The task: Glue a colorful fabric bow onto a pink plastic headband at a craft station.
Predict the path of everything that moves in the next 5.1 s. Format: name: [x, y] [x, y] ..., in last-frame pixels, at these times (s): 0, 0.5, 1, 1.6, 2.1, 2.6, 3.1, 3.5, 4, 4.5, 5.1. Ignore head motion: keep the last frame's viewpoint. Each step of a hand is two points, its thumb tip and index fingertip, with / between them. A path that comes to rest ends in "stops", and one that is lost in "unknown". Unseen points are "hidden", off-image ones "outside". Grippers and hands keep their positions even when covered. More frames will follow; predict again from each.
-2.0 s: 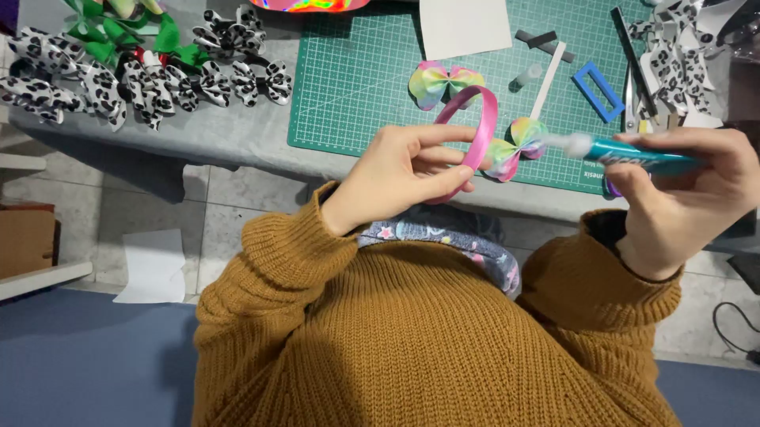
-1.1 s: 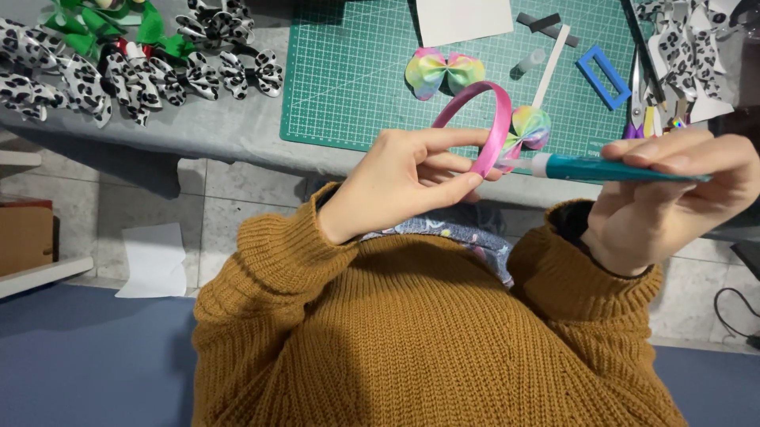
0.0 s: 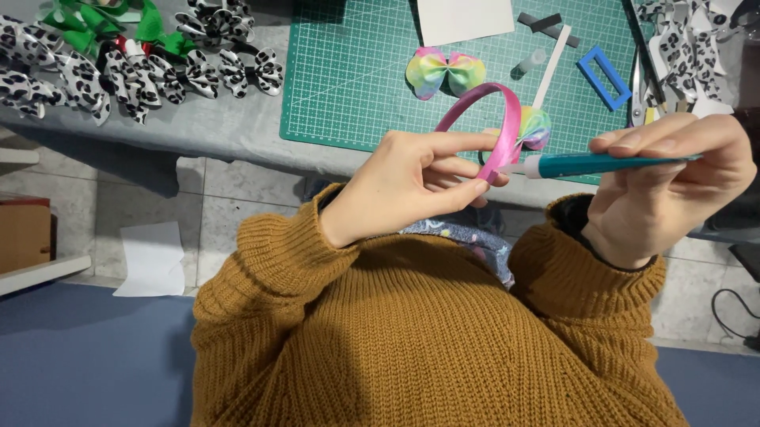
pink plastic headband: [505, 130] [506, 131] [508, 134] [506, 132] [506, 134] [510, 143] [508, 156] [505, 154] [435, 112] [443, 123] [459, 123]
teal glue tube: [596, 164] [607, 157] [615, 156] [596, 176] [597, 172] [620, 186] [629, 184] [663, 187] [645, 109] stops
rainbow fabric bow: [530, 133] [530, 133] [530, 133] [530, 133] [530, 133] [530, 133] [530, 133] [530, 133] [530, 133] [530, 133] [572, 132]
left hand: [478, 183]/[502, 131] [480, 185]/[506, 134] [483, 186]/[509, 137] [478, 185]/[507, 134] [478, 187]/[507, 134] [483, 190]/[511, 139] [481, 195]/[508, 143] [479, 192]/[507, 140] [417, 153]/[436, 105] [420, 166]/[436, 128] [436, 166]/[454, 129]
right hand: [662, 158]/[652, 148] [674, 146]/[668, 137] [677, 148]/[674, 136] [652, 177]/[659, 155] [648, 172]/[659, 150] [670, 188]/[677, 166] [678, 187]/[679, 162] [721, 208]/[697, 187] [649, 119]/[671, 100] [573, 135]/[592, 113] [512, 153]/[541, 95]

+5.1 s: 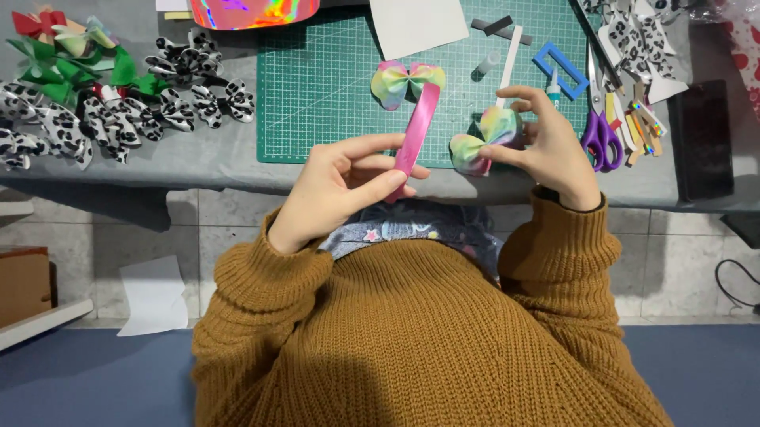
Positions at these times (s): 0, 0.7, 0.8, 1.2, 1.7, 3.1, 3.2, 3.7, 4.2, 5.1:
pink plastic headband: [416, 133] [440, 123] [439, 108] [429, 108] [429, 104] [469, 83] [471, 78] [483, 93] [471, 168] [482, 166]
rainbow fabric bow: [486, 142] [452, 169] [437, 165] [417, 161] [420, 153] [438, 144] [440, 144] [430, 137] [416, 140] [402, 159]
left hand: [398, 176]/[414, 139] [414, 168]/[436, 123] [416, 171]/[439, 125] [413, 202]/[449, 139] [425, 202]/[452, 143] [441, 150]/[450, 144] [441, 150]/[453, 140] [423, 136]/[436, 133] [409, 122]/[424, 119] [412, 133]/[432, 132]
right hand: [480, 154]/[502, 95] [497, 149]/[526, 102] [479, 141]/[507, 98] [467, 137]/[477, 96] [470, 133]/[488, 95] [465, 130]/[483, 92] [467, 128]/[482, 93] [527, 73]/[529, 44] [444, 105]/[439, 82] [459, 96]/[475, 91]

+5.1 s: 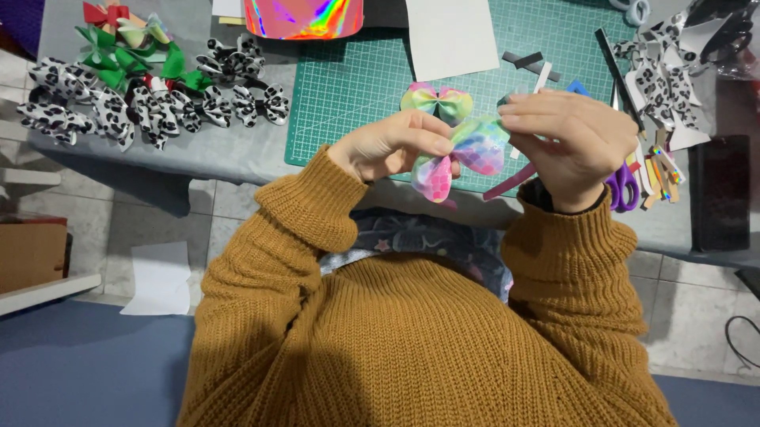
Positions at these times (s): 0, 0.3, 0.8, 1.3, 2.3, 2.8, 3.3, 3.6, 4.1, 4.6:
pink plastic headband: [508, 183] [509, 186] [526, 137] [503, 107] [474, 71] [464, 79] [453, 83] [453, 84] [440, 85] [441, 119]
rainbow fabric bow: [458, 155] [459, 156] [461, 153] [434, 127] [445, 129] [451, 142] [441, 141] [442, 140] [427, 140] [413, 175]
left hand: [446, 147]/[464, 148] [447, 151]/[465, 151] [446, 146]/[465, 147] [421, 119]/[439, 119] [429, 141]/[442, 142] [445, 165]/[449, 155] [430, 155]/[441, 148] [429, 152]/[440, 149] [413, 155]/[424, 149] [400, 188]/[411, 181]
right hand: [497, 115]/[513, 111] [493, 132]/[510, 121] [498, 127]/[521, 105] [506, 160]/[529, 122] [485, 164]/[509, 128] [479, 171]/[497, 143] [459, 183]/[462, 176] [450, 186]/[457, 181] [444, 194]/[453, 186] [440, 196]/[453, 190]

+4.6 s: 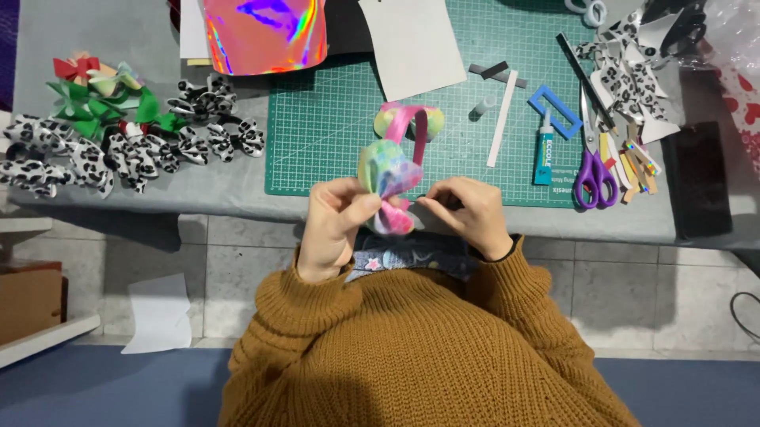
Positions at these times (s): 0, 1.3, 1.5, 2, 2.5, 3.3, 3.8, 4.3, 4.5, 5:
pink plastic headband: [410, 128] [420, 155] [420, 156] [422, 159] [426, 164] [420, 136] [438, 139] stops
rainbow fabric bow: [388, 186] [390, 202] [389, 203] [398, 210] [401, 216] [414, 210] [416, 206] [416, 204] [418, 202] [421, 195]
left hand: [377, 201]/[388, 192] [374, 213]/[388, 207] [374, 211]/[388, 206] [384, 221]/[396, 212] [387, 229]/[398, 221] [406, 220]/[403, 209] [417, 222]/[409, 211] [420, 223]/[409, 217] [421, 224]/[409, 218] [418, 218]/[414, 208]
right hand: [422, 201]/[434, 194] [425, 207]/[435, 202] [430, 207]/[439, 205] [432, 202]/[438, 202] [433, 204]/[440, 200] [441, 197]/[444, 193] [436, 205]/[434, 182] [441, 185]/[442, 182] [444, 178]/[445, 183] [427, 202]/[426, 178]

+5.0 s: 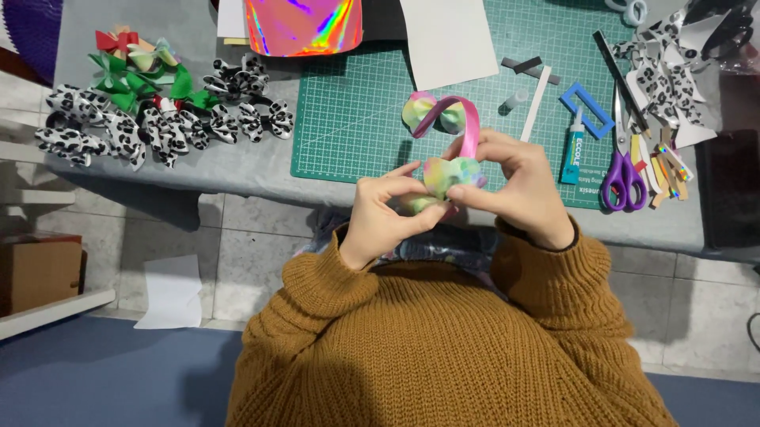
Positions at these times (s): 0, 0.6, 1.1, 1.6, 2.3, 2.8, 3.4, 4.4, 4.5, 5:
pink plastic headband: [469, 135] [472, 134] [460, 79] [459, 96] [477, 92] [476, 84] [456, 46] [478, 129] [482, 128] [488, 132]
teal glue tube: [572, 151] [572, 151] [572, 151] [572, 151] [572, 151] [572, 151] [572, 151] [660, 165] [669, 196] [603, 237]
rainbow fabric bow: [446, 186] [444, 192] [442, 102] [446, 92] [453, 93] [455, 90] [460, 111] [470, 200] [473, 202] [473, 208]
left hand: [442, 209]/[438, 199] [446, 209]/[447, 206] [421, 108]/[434, 97] [433, 102]/[448, 96] [435, 98]/[450, 94] [436, 95]/[452, 89] [450, 136]/[454, 129] [448, 207]/[440, 201] [447, 215]/[440, 205] [450, 222]/[449, 201]
right hand: [452, 193]/[452, 169] [465, 152]/[461, 167] [463, 167]/[460, 136] [448, 145]/[455, 130] [454, 155]/[462, 132] [463, 148]/[471, 128] [590, 137]/[608, 121] [688, 181]/[696, 165] [706, 215]/[709, 193] [695, 256]/[694, 245]

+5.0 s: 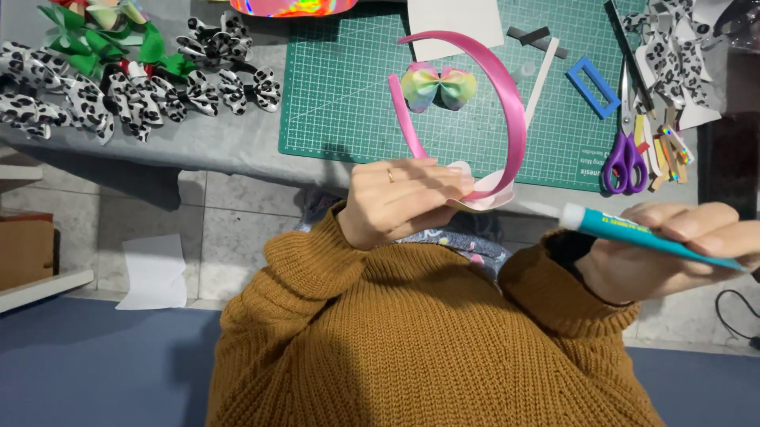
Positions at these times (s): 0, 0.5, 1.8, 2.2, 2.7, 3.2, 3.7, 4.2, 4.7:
pink plastic headband: [503, 114] [514, 115] [518, 120] [519, 121] [522, 121] [525, 120] [520, 117] [521, 120] [528, 121]
teal glue tube: [639, 236] [622, 232] [601, 258] [600, 260] [597, 265] [598, 266] [702, 229] [555, 124] [555, 124]
right hand: [708, 251]/[706, 239] [705, 247]/[681, 229] [645, 282]/[665, 274] [650, 287]/[664, 280] [645, 295]/[656, 291] [650, 296]/[659, 291] [707, 231]/[697, 214] [563, 120]/[592, 97] [485, 214]/[497, 177]

